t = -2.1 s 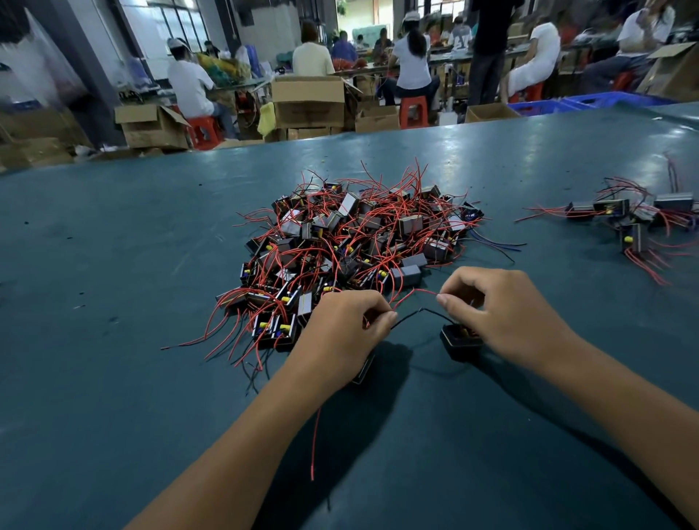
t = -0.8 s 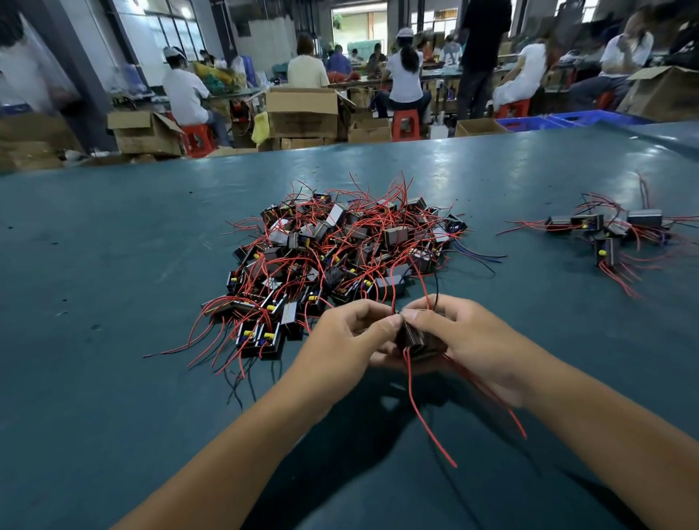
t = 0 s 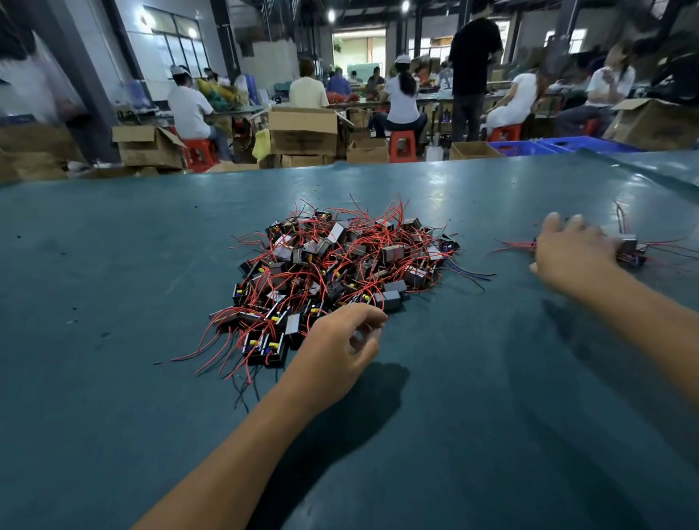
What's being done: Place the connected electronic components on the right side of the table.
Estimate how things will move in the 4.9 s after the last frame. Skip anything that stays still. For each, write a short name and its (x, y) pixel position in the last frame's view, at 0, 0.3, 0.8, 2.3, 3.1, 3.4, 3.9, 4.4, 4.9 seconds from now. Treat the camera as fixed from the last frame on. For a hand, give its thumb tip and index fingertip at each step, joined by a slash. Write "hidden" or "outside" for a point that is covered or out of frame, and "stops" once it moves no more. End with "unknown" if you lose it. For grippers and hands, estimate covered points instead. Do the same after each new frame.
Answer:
black electronic component with red wires: (523, 297) (564, 279) stops
black electronic component with red wires: (556, 288) (592, 271) stops
black module with yellow part and red and black wires: (293, 326) (293, 326) (293, 326) (295, 323) (296, 324) (297, 323) (299, 326) (280, 263) (317, 286)
left hand: (377, 332)/(387, 319) (374, 328)/(382, 319) (293, 281)/(299, 277) (310, 324)/(299, 310) (312, 323)/(298, 309) (309, 321)/(296, 310) (319, 322)/(310, 319) (280, 268)/(278, 256) (312, 289)/(319, 278)
right hand: (542, 266)/(564, 223) (406, 283)/(415, 256) (388, 307)/(389, 285) stops

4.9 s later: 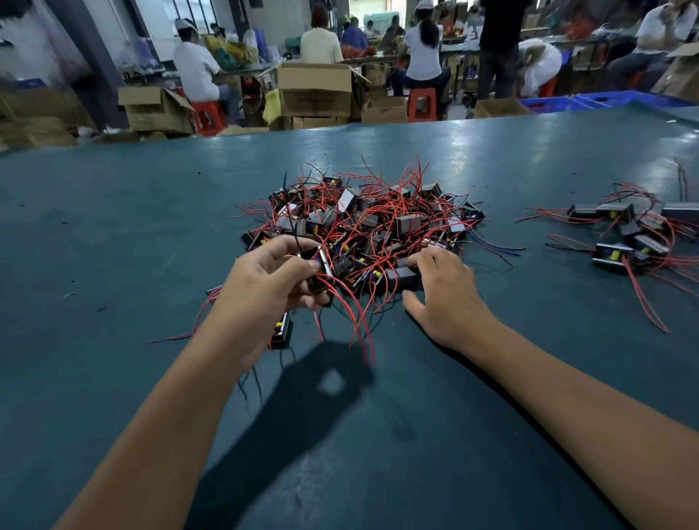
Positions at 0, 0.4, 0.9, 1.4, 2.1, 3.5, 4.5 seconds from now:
black module with yellow part and red and black wires: (317, 263) (327, 276) (340, 290) (355, 304) (357, 324) (377, 364) (371, 365)
left hand: (312, 266)/(320, 254) (327, 278)/(322, 264) (340, 294)/(353, 281) (352, 301)/(369, 303) (365, 305)/(378, 322) (385, 354)/(396, 352) (325, 285)/(302, 285)
right hand: (403, 288)/(406, 260) (404, 289)/(406, 261) (395, 269)/(398, 254) (366, 302)/(373, 284) (371, 286)/(373, 294) (420, 265)/(417, 254) (422, 266)/(416, 259)

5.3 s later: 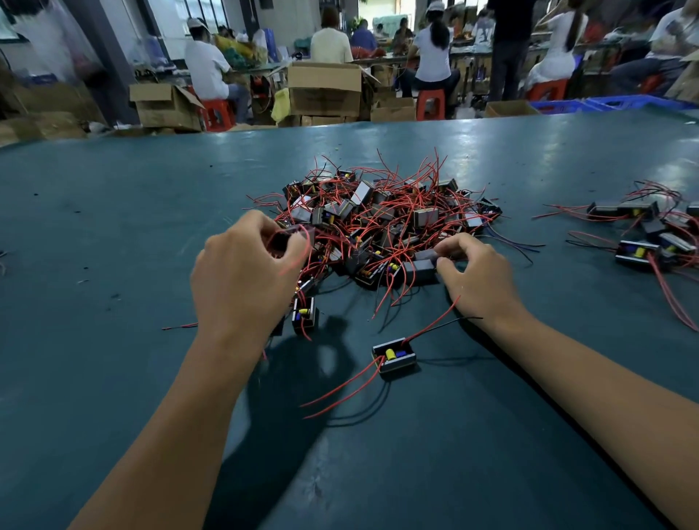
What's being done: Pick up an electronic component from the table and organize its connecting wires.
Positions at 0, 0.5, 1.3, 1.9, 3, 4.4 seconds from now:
black module with yellow part and red and black wires: (394, 356) (394, 356) (394, 356) (394, 356) (383, 359) (382, 385)
black module with yellow part and red and black wires: (286, 240) (335, 208) (389, 219) (390, 262) (495, 314) hidden
left hand: (298, 226)/(285, 237) (342, 225)/(318, 224) (379, 243)/(378, 224) (385, 263)/(390, 257) (397, 331)/(404, 332) (384, 339)/(380, 345)
right hand: (442, 257)/(435, 252) (443, 163)/(431, 181) (397, 241)/(402, 223) (386, 282)/(387, 256) (479, 316)/(472, 290) (441, 336)/(438, 341)

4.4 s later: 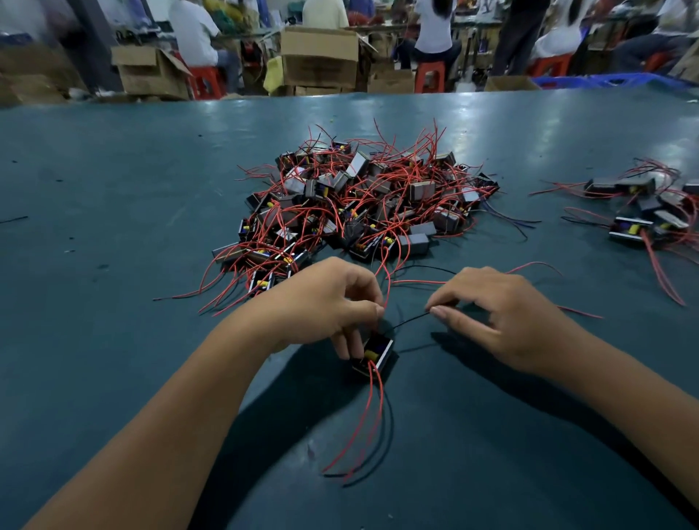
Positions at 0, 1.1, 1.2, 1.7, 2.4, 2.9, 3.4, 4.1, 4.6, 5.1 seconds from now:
black module with yellow part and red and black wires: (374, 354) (386, 351) (388, 350) (403, 345) (390, 348) (361, 314) (357, 306) (347, 322) (346, 319) (351, 323)
black module with yellow part and red and black wires: hidden (497, 294) (497, 294) (497, 294) (497, 294) (494, 289) (485, 292) (483, 307) (469, 311) (488, 299)
left hand: (377, 310)/(372, 316) (370, 270)/(370, 274) (398, 311)/(394, 299) (408, 352)/(418, 320) (422, 336)/(426, 328) (401, 312)/(395, 319) (399, 317)/(386, 302) (394, 312)/(389, 281) (354, 231)/(368, 230) (398, 291)/(394, 288)
right hand: (433, 308)/(430, 313) (451, 311)/(472, 315) (449, 301)/(469, 308) (444, 287)/(464, 296) (508, 224)/(505, 239) (463, 298)/(461, 278) (449, 304)/(455, 296) (442, 316)/(435, 296) (421, 316)/(415, 300) (476, 258)/(473, 252)

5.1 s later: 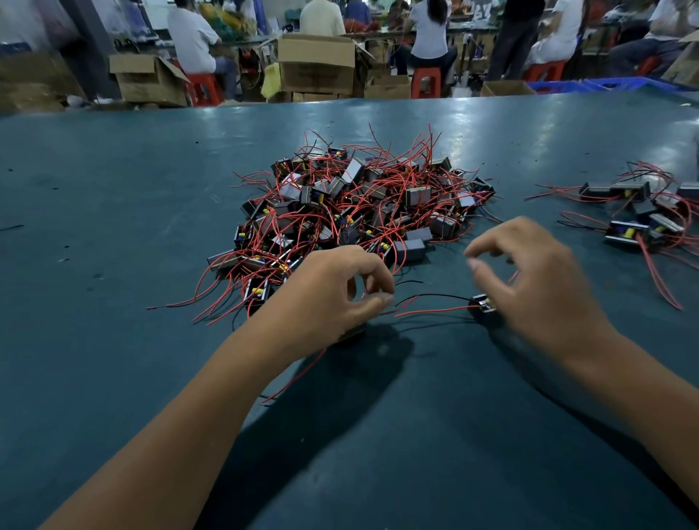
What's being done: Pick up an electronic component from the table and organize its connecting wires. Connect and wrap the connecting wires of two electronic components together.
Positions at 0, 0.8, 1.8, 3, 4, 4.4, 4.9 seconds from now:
black module with yellow part and red and black wires: (485, 305) (474, 311) (502, 298) (477, 300) hidden hidden hidden
left hand: (394, 299)/(390, 295) (370, 282)/(366, 292) (393, 315)/(391, 321) (407, 307)/(405, 314) stops
right hand: (473, 264)/(470, 258) (434, 305)/(430, 296) (411, 330)/(409, 317) (421, 287)/(424, 290) (425, 285)/(423, 285) (433, 279)/(421, 274) (431, 282)/(428, 283)

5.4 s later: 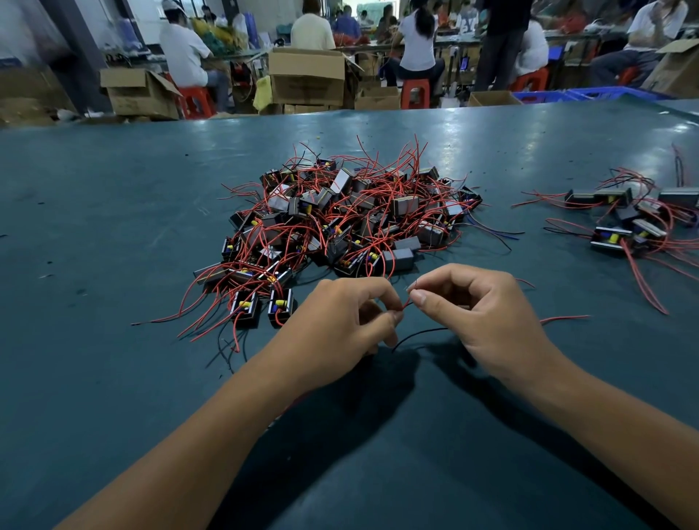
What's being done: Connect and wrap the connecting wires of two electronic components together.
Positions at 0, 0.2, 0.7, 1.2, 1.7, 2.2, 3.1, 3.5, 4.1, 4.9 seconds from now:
black module with yellow part and red and black wires: hidden hidden hidden (354, 351) (354, 351) (351, 354) (356, 347) (358, 347) (361, 346) (358, 335)
left hand: (400, 314)/(399, 322) (400, 313)/(401, 323) (406, 292)/(399, 301) (397, 295)/(394, 324) (399, 321)/(406, 312) (401, 326)/(396, 320) (392, 320)/(383, 336) (392, 322)/(386, 333) (396, 317)/(400, 314) (403, 334)/(403, 326)
right hand: (412, 294)/(412, 296) (409, 296)/(412, 297) (404, 306)/(403, 306) (404, 317)/(404, 318) (410, 325)/(407, 323) (405, 333)/(403, 329) (404, 327)/(406, 326) (407, 322)/(413, 324) (410, 328)/(410, 327) (409, 333)/(408, 332)

